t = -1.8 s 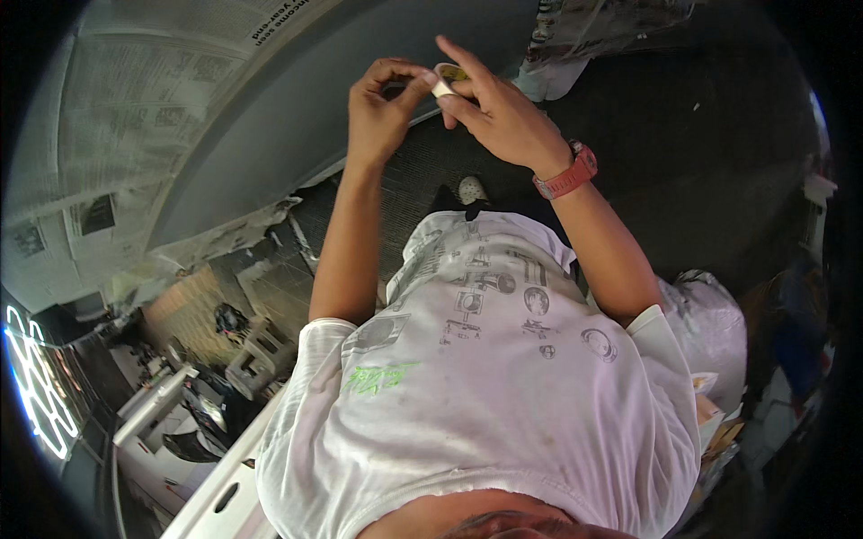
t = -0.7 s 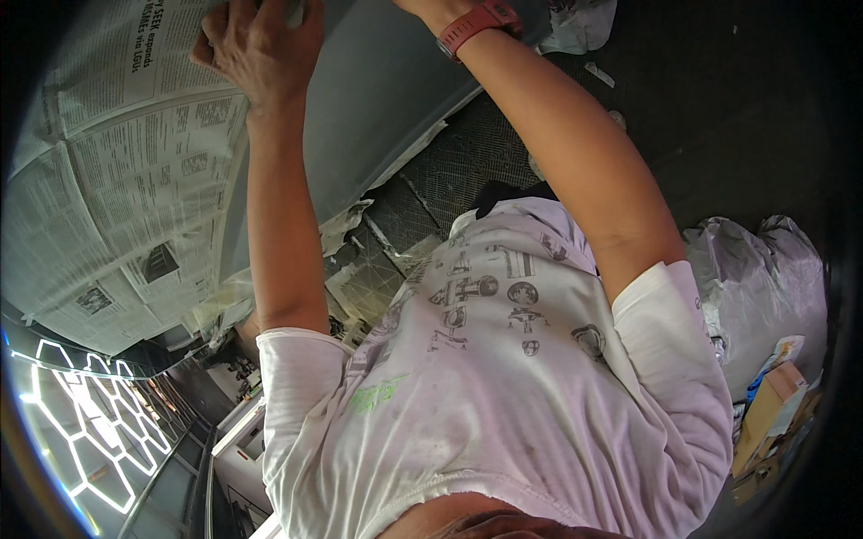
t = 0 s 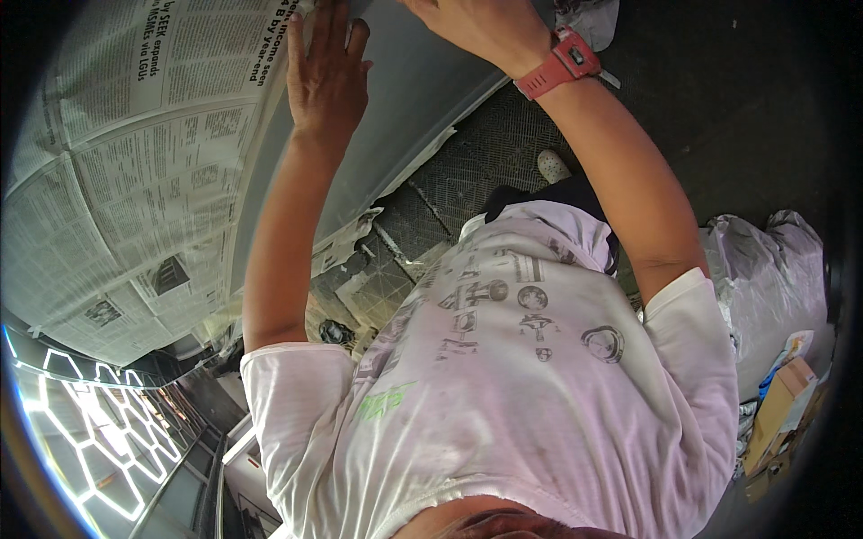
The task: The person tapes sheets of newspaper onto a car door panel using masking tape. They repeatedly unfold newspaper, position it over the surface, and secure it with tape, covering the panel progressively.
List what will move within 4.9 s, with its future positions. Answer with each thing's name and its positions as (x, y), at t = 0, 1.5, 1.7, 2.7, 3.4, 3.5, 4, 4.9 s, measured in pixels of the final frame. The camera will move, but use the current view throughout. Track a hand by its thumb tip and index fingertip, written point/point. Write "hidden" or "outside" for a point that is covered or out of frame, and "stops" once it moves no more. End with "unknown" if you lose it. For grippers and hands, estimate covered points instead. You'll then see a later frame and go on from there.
left hand: (365, 59)/(354, 26) (414, 47)/outside (413, 48)/outside (469, 6)/outside outside outside outside (468, 38)/(465, 31)
right hand: outside outside outside outside outside outside outside (482, 62)/(452, 8)

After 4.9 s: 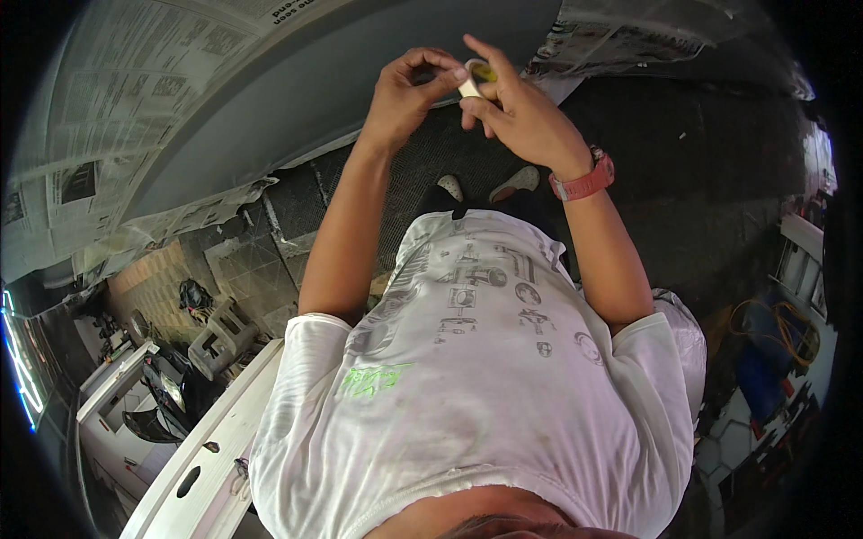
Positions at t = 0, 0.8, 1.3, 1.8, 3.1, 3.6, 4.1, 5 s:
masking tape roll: (477, 80) (474, 47) hidden hidden (459, 84) (525, 70) hidden hidden
short piece of masking tape: hidden hidden hidden hidden hidden (391, 8) outside hidden
left hand: (462, 73)/(460, 64) (409, 36)/(404, 24) outside outside (440, 77)/(430, 62) (402, 7)/(398, 9) outside outside
right hand: (465, 98)/(466, 44) (437, 41)/(448, 30) outside outside (450, 100)/(469, 40) (479, 87)/(493, 75) outside/(504, 4) outside

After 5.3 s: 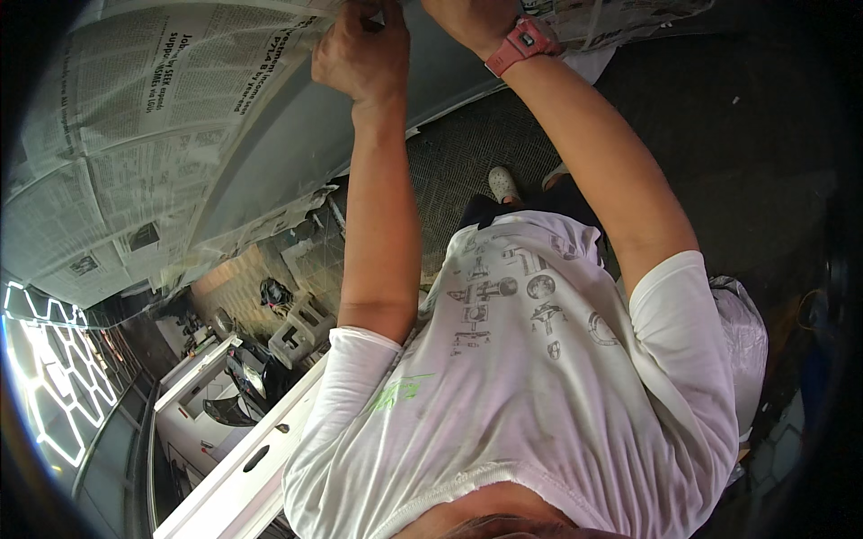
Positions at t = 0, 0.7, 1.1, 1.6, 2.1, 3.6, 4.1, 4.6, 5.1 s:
masking tape roll: hidden hidden (496, 19) (547, 58) (580, 148) (442, 131) (350, 51) (328, 118) (379, 55)
long strip of masking tape: hidden hidden hidden hidden hidden (234, 169) (128, 79) (102, 196) (190, 43)
left hand: outside/(370, 14) (356, 57)/(343, 71) (401, 52)/(388, 28) (362, 30)/(390, 4) (377, 23)/outside (282, 75)/(278, 73) unknown
right hand: outside outside (433, 31)/(427, 22) (499, 59)/(497, 46) (568, 116)/(566, 107) (428, 117)/(430, 110) (315, 4)/(333, 18) (317, 129)/(320, 86) (353, 9)/(363, 17)

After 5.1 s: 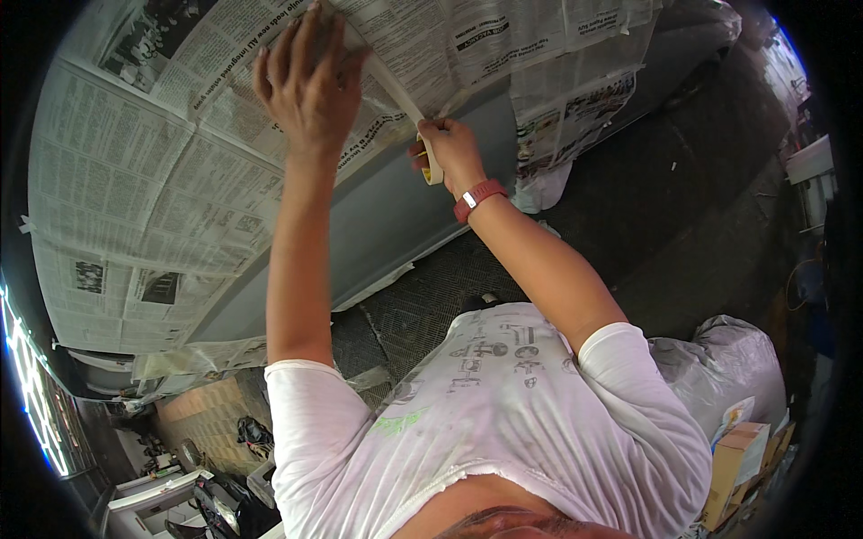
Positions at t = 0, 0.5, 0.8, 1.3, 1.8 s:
masking tape roll: (430, 160) (430, 161) (422, 162) (503, 232) (604, 285)
long strip of masking tape: (384, 77) (370, 62) stops
left hand: (365, 50)/(338, 21) (423, 116)/(382, 56) (422, 116)/(382, 58) (415, 128)/(390, 76) (449, 153)/(410, 110)
right hand: (418, 121)/(419, 130) (426, 131)/(419, 138) (428, 124)/(421, 131) (492, 205)/(492, 212) (613, 263)/(609, 264)

